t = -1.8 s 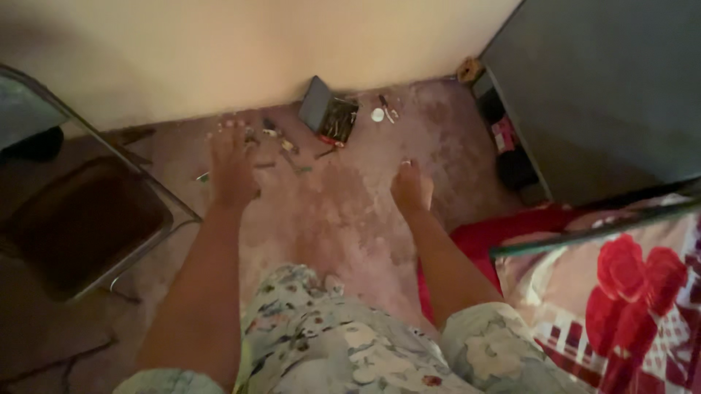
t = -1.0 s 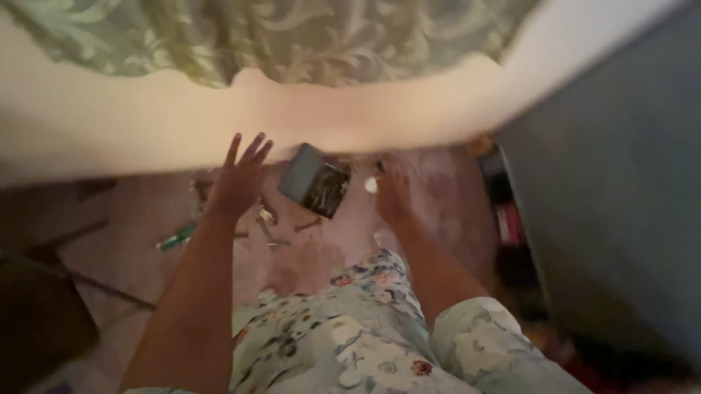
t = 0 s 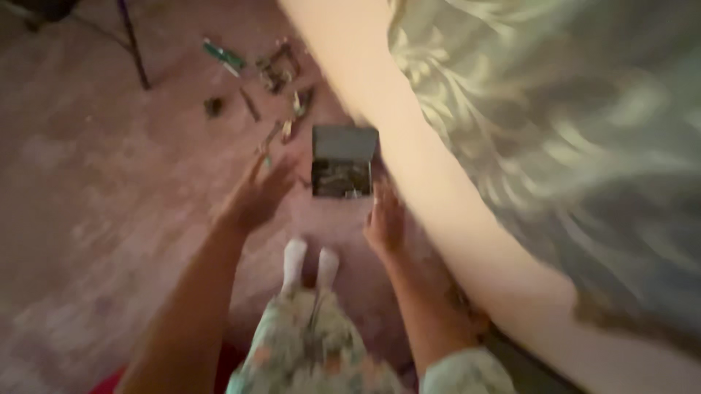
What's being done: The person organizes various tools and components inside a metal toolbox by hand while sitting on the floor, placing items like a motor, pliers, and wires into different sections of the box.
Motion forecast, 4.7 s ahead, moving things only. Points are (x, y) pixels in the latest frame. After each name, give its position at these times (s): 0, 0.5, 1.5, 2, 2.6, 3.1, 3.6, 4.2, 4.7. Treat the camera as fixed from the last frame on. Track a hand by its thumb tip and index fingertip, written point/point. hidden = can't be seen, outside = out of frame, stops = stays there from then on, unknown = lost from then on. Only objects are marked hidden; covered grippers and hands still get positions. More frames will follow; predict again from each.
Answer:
chrome water tap: hidden hidden (337, 177) (347, 135) (332, 156) (330, 156) (337, 157) stops
left hand: (282, 185)/(293, 168) (308, 177)/(310, 170) (324, 171)/(323, 164) (315, 139)/(322, 129) (309, 151)/(312, 135) (317, 165)/(321, 129) (313, 158)/(330, 142) (312, 147)/(319, 137) (307, 156)/(327, 138)
right hand: (373, 209)/(379, 179) (333, 181)/(338, 161) (353, 173)/(351, 171) (358, 129)/(358, 125) (338, 154)/(336, 151) (338, 159)/(338, 152) (342, 152)/(345, 152) (360, 156)/(358, 146) (366, 175)/(374, 162)

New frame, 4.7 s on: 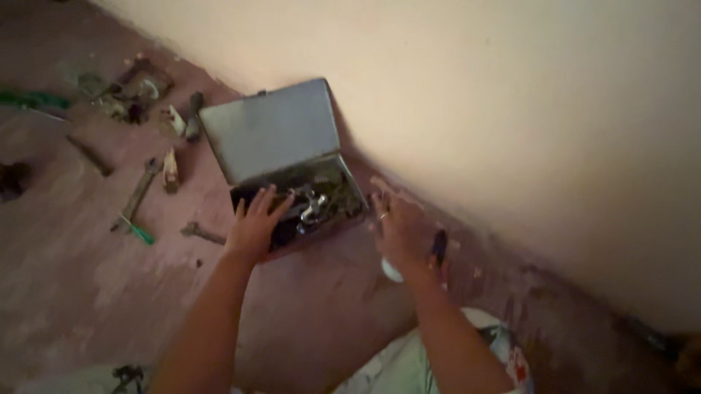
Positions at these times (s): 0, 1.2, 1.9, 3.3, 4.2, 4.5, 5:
white slotted bracket: hidden (347, 176) (330, 179) (334, 186) stops
small round white container: (392, 268) (392, 268) (392, 268) (393, 270) (415, 251) (466, 233) (657, 375)
left hand: (266, 232)/(291, 191) (275, 224)/(282, 196) (278, 222)/(287, 194) (388, 271)/(399, 247) (408, 247)/(389, 213) (431, 251)/(414, 201) (403, 256)/(416, 235)
right hand: (375, 228)/(380, 202) (365, 185)/(357, 171) (345, 199)/(332, 183) (413, 242)/(424, 229) (395, 222)/(404, 206) (428, 224)/(448, 209) (488, 276)/(515, 273)

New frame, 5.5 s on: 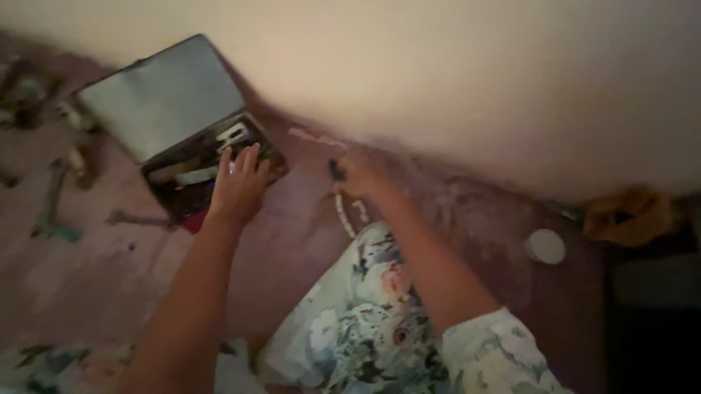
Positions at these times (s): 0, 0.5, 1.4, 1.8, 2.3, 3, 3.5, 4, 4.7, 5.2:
chrome water tap: (236, 172) (236, 172) (236, 172) (236, 172) (236, 172) (236, 172) (236, 172) (244, 168) (254, 163) (277, 151)
pliers with orange and white handles: (346, 199) (342, 184) (235, 170) (214, 192) (214, 191) (209, 189) (200, 184) (191, 180) (217, 190) (225, 190)
left hand: (260, 181)/(261, 163) (195, 203)/(175, 178) (208, 202)/(196, 184) (213, 196)/(196, 181) (225, 211)/(213, 194) (204, 202)/(208, 188) (207, 187)/(197, 174) (233, 210)/(208, 177) (222, 199)/(216, 182) (214, 196)/(218, 185)
right hand: (364, 179)/(382, 164) (333, 204)/(342, 190) (279, 174)/(257, 162) (248, 198)/(230, 190) (254, 183)/(257, 169) (247, 164)/(248, 160) (224, 140)/(225, 136) (216, 173)/(225, 170) (264, 155)/(257, 149) (286, 144)/(281, 139)

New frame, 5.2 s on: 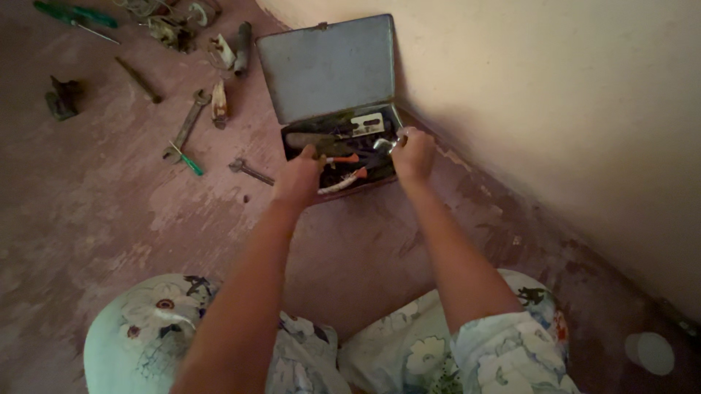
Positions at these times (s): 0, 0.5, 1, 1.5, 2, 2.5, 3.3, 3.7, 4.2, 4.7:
small green screwdriver: (188, 161) (188, 161) (188, 161) (188, 161) (188, 161) (183, 158) (339, 152) (330, 153) stops
small rusty wrench: (253, 172) (253, 172) (253, 172) (253, 172) (253, 172) (253, 172) (253, 172) (253, 172) (270, 184) (275, 201)
left hand: (317, 169)/(323, 158) (304, 160)/(307, 150) (300, 155)/(292, 145) (299, 139)/(296, 125) (265, 143)/(256, 134) (198, 159)/(181, 151) (331, 154)/(325, 133) (258, 156)/(250, 143) (255, 175)/(252, 161) (262, 190)/(261, 176)
right hand: (402, 140)/(398, 132) (396, 148)/(390, 130) (387, 146)/(384, 137) (379, 141)/(378, 131) (336, 166)/(337, 158) (323, 161)/(333, 142) (359, 154)/(349, 135) (354, 155)/(350, 141) (358, 167)/(353, 149) (363, 186)/(361, 163)

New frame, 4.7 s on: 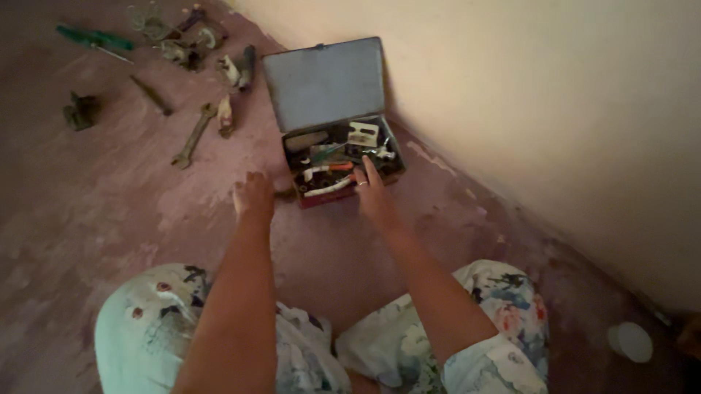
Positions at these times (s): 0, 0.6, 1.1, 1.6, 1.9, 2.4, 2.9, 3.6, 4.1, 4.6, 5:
small rusty wrench: (279, 194) (277, 184) (310, 177) (349, 170) (358, 177) (358, 164) hidden hidden hidden hidden hidden
small dark nut: (249, 203) (249, 203) (249, 203) hidden hidden hidden hidden (312, 153) hidden hidden hidden
left hand: (266, 193)/(265, 180) (260, 191)/(257, 173) (320, 154)/(327, 149) (315, 178)/(314, 173) (265, 175)/(259, 168) (246, 196)/(236, 189) (226, 199)/(219, 200) (310, 160)/(300, 154) (261, 161)/(262, 132) (184, 177)/(176, 164) (208, 163)/(192, 139)
right hand: (359, 186)/(358, 165) (371, 201)/(368, 174) (351, 165)/(355, 137) (381, 168)/(374, 163) (378, 190)/(369, 181) (355, 187)/(356, 185) (362, 188)/(355, 183) (359, 189)/(359, 187) (361, 189)/(365, 189) (362, 196)/(364, 192) (347, 192)/(349, 193)

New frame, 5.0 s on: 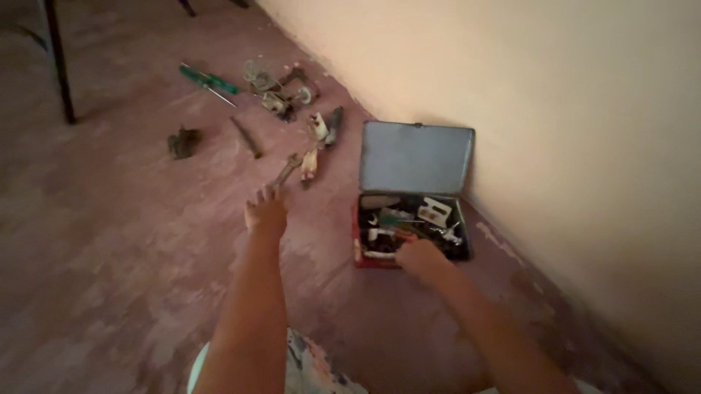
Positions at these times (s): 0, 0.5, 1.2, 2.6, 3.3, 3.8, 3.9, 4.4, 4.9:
large open-ended wrench: (282, 178) (281, 197) (364, 211) (389, 216) (405, 218) stops
cream and rust oblong component: (309, 166) (309, 166) (309, 166) (309, 166) (309, 166) (314, 164) (312, 165) (308, 190) (361, 232)
left hand: (284, 209)/(276, 185) (280, 213)/(265, 199) (336, 224)/(337, 219) (333, 214)/(332, 190) (285, 203)/(275, 175) (275, 178)/(260, 152) (276, 178)/(262, 152) (303, 181)/(303, 162) (330, 225)/(329, 210)
right hand: (409, 262)/(410, 263) (392, 261)/(392, 260) (415, 265)/(418, 255) (408, 241)/(411, 233) (349, 213)/(347, 202) (294, 194)/(300, 176) (300, 193)/(306, 183) (315, 205)/(314, 201) (371, 250)/(368, 241)

